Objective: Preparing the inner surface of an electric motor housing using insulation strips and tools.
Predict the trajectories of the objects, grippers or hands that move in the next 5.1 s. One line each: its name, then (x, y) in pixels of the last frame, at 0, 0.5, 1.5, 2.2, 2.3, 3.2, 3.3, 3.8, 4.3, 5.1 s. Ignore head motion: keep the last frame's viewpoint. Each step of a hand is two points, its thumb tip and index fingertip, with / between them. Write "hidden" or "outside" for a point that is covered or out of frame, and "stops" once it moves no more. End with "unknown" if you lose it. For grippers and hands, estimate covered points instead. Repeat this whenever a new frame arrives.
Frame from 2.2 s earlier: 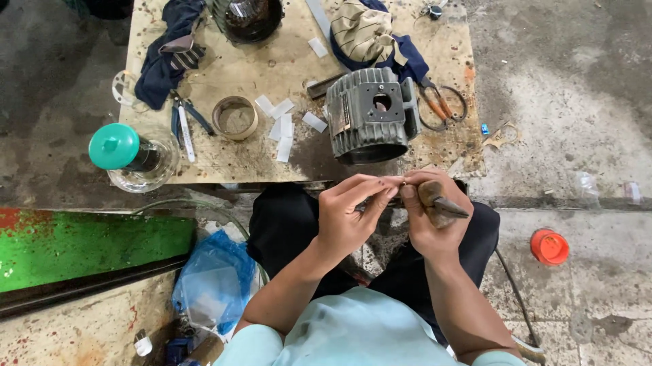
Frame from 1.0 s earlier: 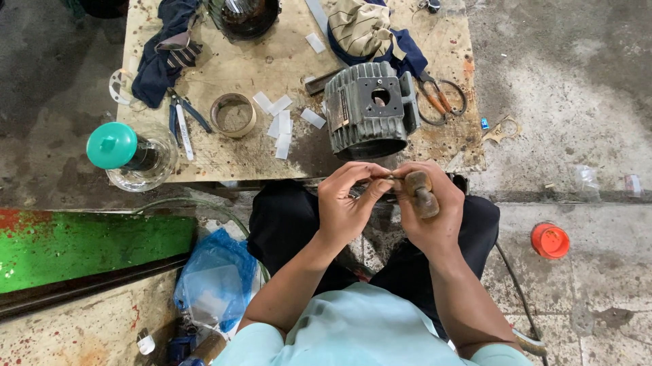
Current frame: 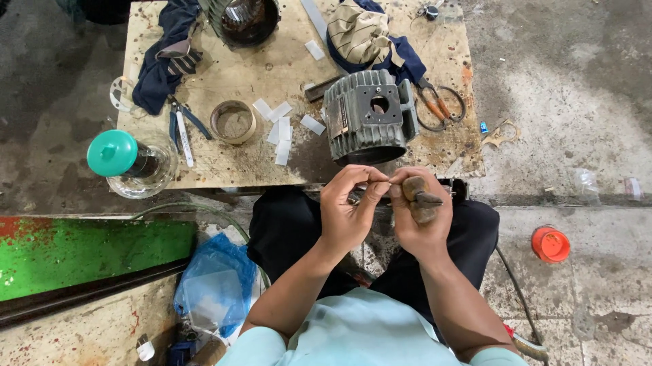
yellow-handled long-nose pliers: (421, 199) (414, 205) (411, 178) (413, 194) (415, 197) (394, 190) (392, 185) (395, 185) (405, 180) (437, 186)
white insulation strip: (388, 183) (373, 166) (345, 136) (385, 178) (385, 181) (367, 165) (365, 162) (370, 167) (376, 163) (391, 177)
left hand: (382, 179)/(385, 179) (380, 184)/(386, 191) (341, 129)/(337, 120) (385, 179)/(384, 174) (381, 179)/(384, 176) (370, 172)/(369, 156) (373, 173)/(371, 156) (373, 173)/(374, 158) (383, 166)/(386, 154) (386, 177)/(388, 163)
right hand: (392, 183)/(392, 184) (382, 193)/(385, 195) (389, 176)/(384, 170) (384, 184)/(389, 178) (385, 190)/(388, 185) (374, 197)/(378, 177) (374, 193)/(380, 177) (374, 190)/(384, 180) (394, 180)/(399, 171) (409, 176)/(411, 171)

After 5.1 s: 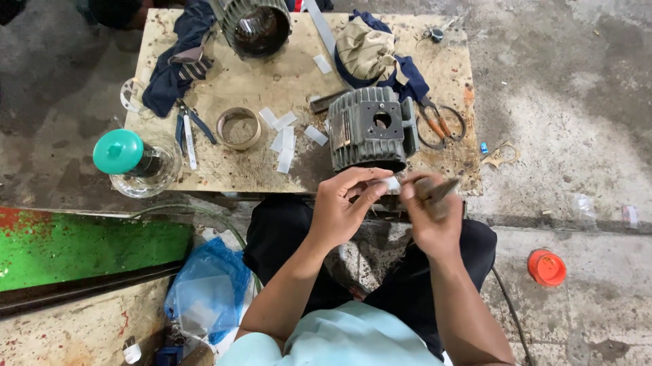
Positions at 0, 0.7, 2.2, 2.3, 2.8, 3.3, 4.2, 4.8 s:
yellow-handled long-nose pliers: (434, 195) (433, 138) stops
white insulation strip: (389, 184) (385, 202) hidden hidden (393, 185) (396, 193) (392, 186) (390, 180)
left hand: (385, 184)/(387, 170) (380, 189)/(383, 178) (389, 201)/(399, 199) (388, 200)/(400, 198) (389, 190)/(388, 177) (393, 194)/(396, 186) (393, 202)/(400, 197) (385, 191)/(384, 177)
right hand: (407, 184)/(409, 179) (408, 196)/(409, 191) (405, 197)/(399, 194) (406, 196)/(399, 195) (394, 194)/(403, 175) (407, 193)/(409, 186) (407, 197)/(396, 190) (394, 185)/(400, 178)

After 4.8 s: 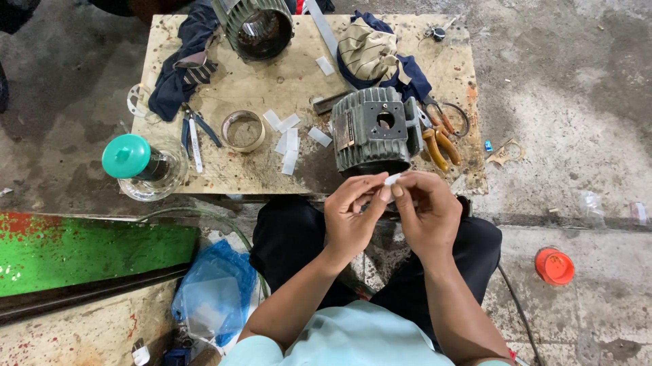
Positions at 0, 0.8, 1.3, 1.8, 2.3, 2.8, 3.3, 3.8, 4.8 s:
grey finned motor housing: (376, 131) (376, 131) (376, 131) (365, 128) (347, 138) (342, 144) stops
white insulation strip: (392, 180) (386, 198) (378, 172) hidden hidden hidden hidden hidden hidden
left hand: (388, 190)/(386, 177) (384, 201)/(379, 189) (369, 114)/(359, 76) (356, 128)/(341, 93) (324, 144)/(306, 116) (315, 159)/(298, 129) stops
right hand: (397, 185)/(402, 177) (384, 205)/(387, 190) (380, 178)/(385, 171) (360, 174)/(363, 157) (353, 165)/(361, 165) (351, 182)/(359, 175) (351, 185)/(358, 172) (355, 177)/(359, 174) (357, 180)/(357, 174)

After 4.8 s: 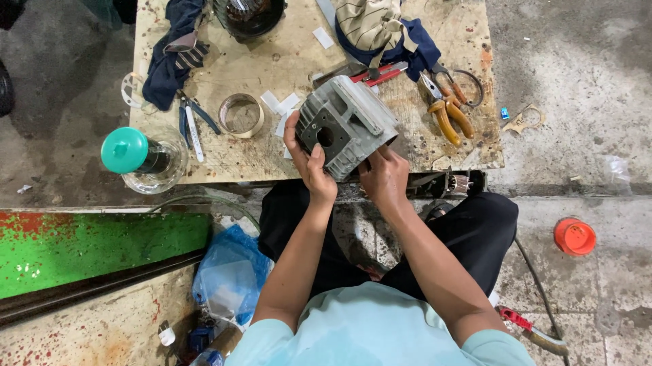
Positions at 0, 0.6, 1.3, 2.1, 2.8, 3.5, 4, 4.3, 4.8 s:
grey finned motor housing: (344, 126) (345, 122) (342, 127) (379, 123) (407, 114) stops
yellow-handled long-nose pliers: (444, 111) (444, 111) (444, 111) (444, 111) hidden hidden (467, 111) (471, 102) (469, 106)
white insulation strip: hidden hidden hidden hidden hidden hidden (282, 121) (334, 124) (343, 126)
left hand: (318, 142)/(298, 110) (312, 139)/(297, 106) (298, 114)/(308, 115) (338, 103)/(343, 101) (332, 110)/(332, 90) (291, 133)/(285, 115) (288, 121)/(285, 120) (332, 129)/(334, 126) (339, 134)/(340, 124)
right hand: (366, 158)/(366, 152) (363, 148)/(370, 147) (373, 140)/(402, 129) (424, 137)/(427, 138) (478, 119)/(485, 100) (441, 143)/(449, 104) (460, 131)/(472, 102) (471, 125)/(478, 93) (471, 134)/(487, 90)

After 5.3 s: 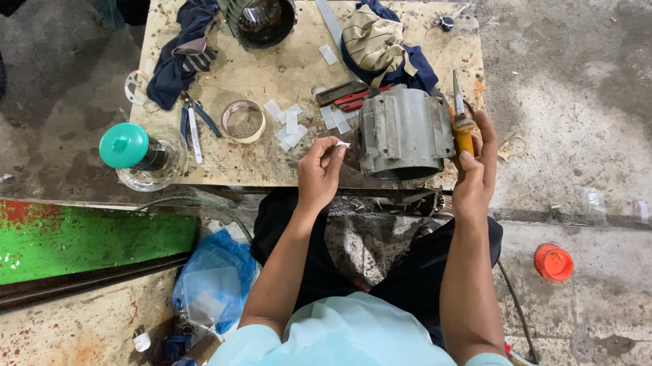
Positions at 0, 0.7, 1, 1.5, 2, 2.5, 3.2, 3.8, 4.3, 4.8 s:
grey finned motor housing: (404, 132) (404, 132) (404, 132) (412, 119) (384, 116) (368, 122) stops
yellow-handled long-nose pliers: (464, 129) (466, 123) (463, 125) (464, 110) (445, 116) (442, 122) (423, 191) (426, 181) (426, 194) (419, 201)
white insulation strip: (342, 144) (340, 145) (347, 149) (368, 110) (335, 108) (353, 137) (382, 185) (385, 181) (387, 191) (385, 183)
left hand: (340, 148)/(340, 144) (338, 148)/(344, 142) (345, 149)/(348, 152) (366, 110)/(374, 120) (330, 108)/(339, 117) (305, 143)/(320, 151) (379, 180)/(375, 174) (381, 189)/(384, 176) (379, 188)/(383, 181) (382, 189)/(383, 184)
right hand: (464, 156)/(484, 114) (468, 143)/(476, 117) (460, 147)/(478, 113) (456, 131)/(470, 102) (439, 120)/(455, 94) (435, 125)/(453, 98) (391, 187)/(391, 180) (396, 170)/(399, 180) (390, 191)/(398, 202) (389, 183)/(391, 182)

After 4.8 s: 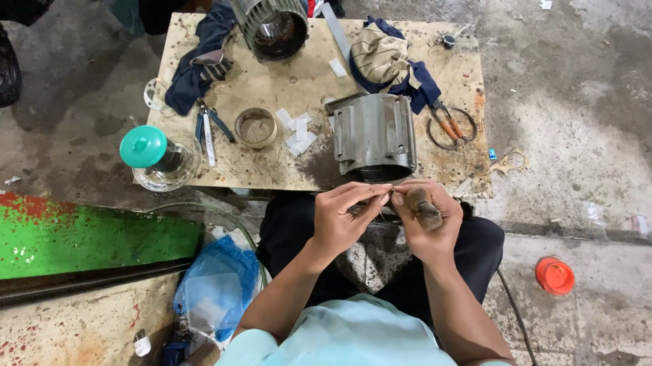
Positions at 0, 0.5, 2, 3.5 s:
yellow-handled long-nose pliers: (424, 208) (428, 200) (406, 189) (444, 203)
white insulation strip: (391, 190) (390, 194) (383, 167) (403, 195)
left hand: (388, 196)/(389, 191) (385, 193)/(388, 191) (378, 170)/(379, 155) (395, 198)/(398, 185)
right hand: (395, 190)/(396, 189) (392, 191)/(395, 191) (389, 200)/(381, 176) (410, 195)/(409, 195)

